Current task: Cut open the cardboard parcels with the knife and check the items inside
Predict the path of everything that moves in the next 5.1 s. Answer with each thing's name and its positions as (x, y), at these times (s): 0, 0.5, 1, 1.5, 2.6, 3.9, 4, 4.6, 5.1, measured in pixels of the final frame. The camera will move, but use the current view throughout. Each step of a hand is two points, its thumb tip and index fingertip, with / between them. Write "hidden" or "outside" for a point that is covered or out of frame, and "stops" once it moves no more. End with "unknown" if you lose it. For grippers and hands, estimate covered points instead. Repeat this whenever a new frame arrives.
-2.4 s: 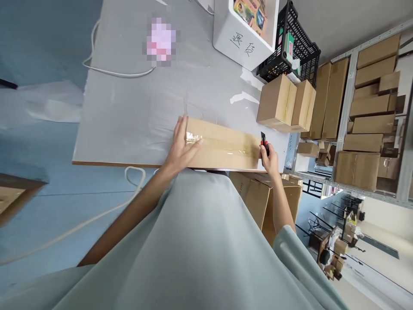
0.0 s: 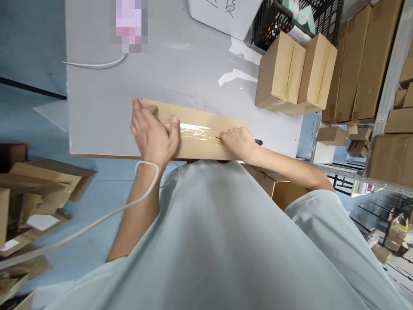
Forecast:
long taped cardboard parcel: (194, 132) (200, 133) (196, 133) (182, 134) (221, 132) stops
red and black utility knife: (237, 139) (261, 145) (256, 146) hidden (225, 151) (203, 145) (203, 146) (202, 140) (203, 147)
left hand: (179, 122)/(155, 106) (176, 121)/(160, 108) (167, 123)/(152, 108) (126, 111)/(108, 102) (200, 117)/(206, 107) (201, 117)/(207, 107) (201, 117)/(207, 107) (199, 117)/(205, 109) (201, 116)/(205, 111)
right hand: (233, 137)/(228, 142) (258, 144)/(251, 144) (253, 144)/(252, 146) unknown

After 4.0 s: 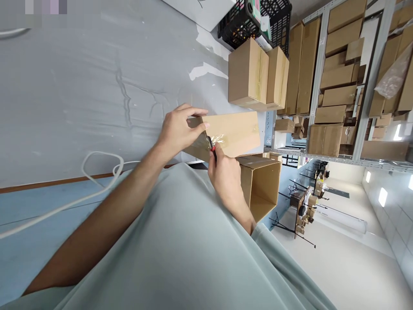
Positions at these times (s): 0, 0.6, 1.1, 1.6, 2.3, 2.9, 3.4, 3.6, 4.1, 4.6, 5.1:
red and black utility knife: (212, 150) (211, 145) (213, 151) (212, 148) (218, 161) (222, 166) (221, 163) (221, 163) (216, 159) (226, 165) (226, 168)
left hand: (208, 125)/(211, 115) (206, 125)/(209, 117) (212, 125)/(209, 119) (207, 125)/(210, 116) (210, 132)/(212, 123) (211, 130)/(212, 122) (217, 137)/(211, 125) (214, 138)/(211, 124) (215, 136)/(211, 125) (215, 134)/(211, 128) (215, 135)/(209, 126)
right hand: (212, 154)/(212, 146) (214, 154)/(213, 143) (213, 157)/(213, 151) (212, 153)/(213, 143) (221, 165)/(218, 161) (224, 168)/(221, 163) (223, 167)/(219, 158) (222, 168)/(219, 158) (221, 168)/(217, 159) (225, 166)/(220, 167) (225, 170)/(220, 169)

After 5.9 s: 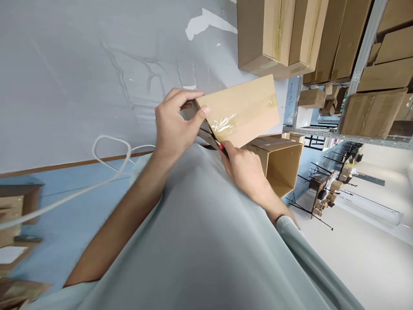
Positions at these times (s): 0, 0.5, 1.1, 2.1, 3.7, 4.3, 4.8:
long taped cardboard parcel: (236, 112) (235, 113) (243, 110) (240, 112) outside outside outside
red and black utility knife: (222, 148) (272, 127) (271, 122) (268, 121) (191, 75) (121, 3) outside
left hand: (211, 107)/(204, 97) (213, 90)/(218, 70) (272, 118)/(268, 108) (269, 115)/(267, 109) unknown
right hand: (223, 150)/(222, 148) (274, 120)/(268, 123) (271, 124)/(266, 114) (272, 126)/(262, 124) (177, 53)/(182, 63) outside (115, 2)/outside

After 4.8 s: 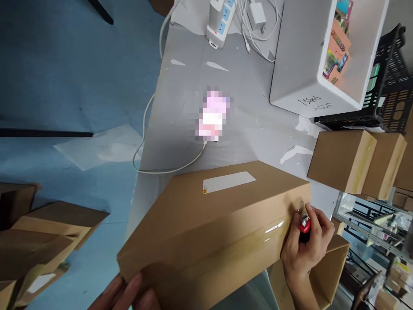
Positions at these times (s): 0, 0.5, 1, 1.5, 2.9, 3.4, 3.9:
long taped cardboard parcel: (219, 231) (231, 239) (294, 252) (317, 251) (325, 270) (324, 266) (314, 247)
red and black utility knife: (305, 226) (301, 213) (331, 231) (348, 243) (306, 271) (341, 266) (351, 250)
right hand: (295, 214)/(306, 201) (297, 212)/(301, 194) (332, 235)/(330, 215) (347, 244)/(345, 229) (308, 280)/(297, 264) (334, 267)/(319, 258) (345, 250)/(333, 244)

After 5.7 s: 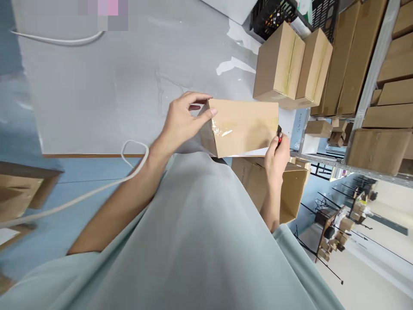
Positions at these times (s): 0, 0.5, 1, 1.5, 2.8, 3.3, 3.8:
long taped cardboard parcel: (239, 128) (237, 127) (234, 127) (237, 130) (253, 127) stops
red and black utility knife: (279, 138) (220, 140) (214, 134) (220, 157) (278, 140) (276, 133) (274, 129)
left hand: (216, 111)/(213, 99) (214, 112)/(214, 103) (215, 112)/(215, 105) (216, 114)/(217, 109) (277, 130)/(277, 121) (273, 129)/(273, 120) (277, 129)/(274, 122)
right hand: (275, 138)/(273, 132) (215, 138)/(213, 138) (213, 141)/(210, 140) (218, 156)/(218, 154) (276, 138)/(271, 133) (274, 135)/(268, 125) (271, 130)/(268, 124)

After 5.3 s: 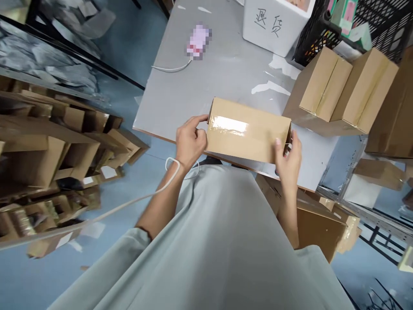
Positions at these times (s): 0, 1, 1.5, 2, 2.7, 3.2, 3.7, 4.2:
long taped cardboard parcel: (248, 131) (185, 121) (188, 122) (233, 120) (230, 119) (227, 124) (227, 120) (230, 125)
left hand: (200, 132)/(209, 117) (161, 111)/(165, 105) (146, 99)/(152, 103) unknown
right hand: (279, 142)/(291, 130) (228, 133)/(247, 125) (242, 132)/(236, 139) (271, 132)/(272, 135) (277, 114)/(276, 120) (274, 103)/(280, 113) (244, 148)/(248, 152) (269, 159)/(264, 165)

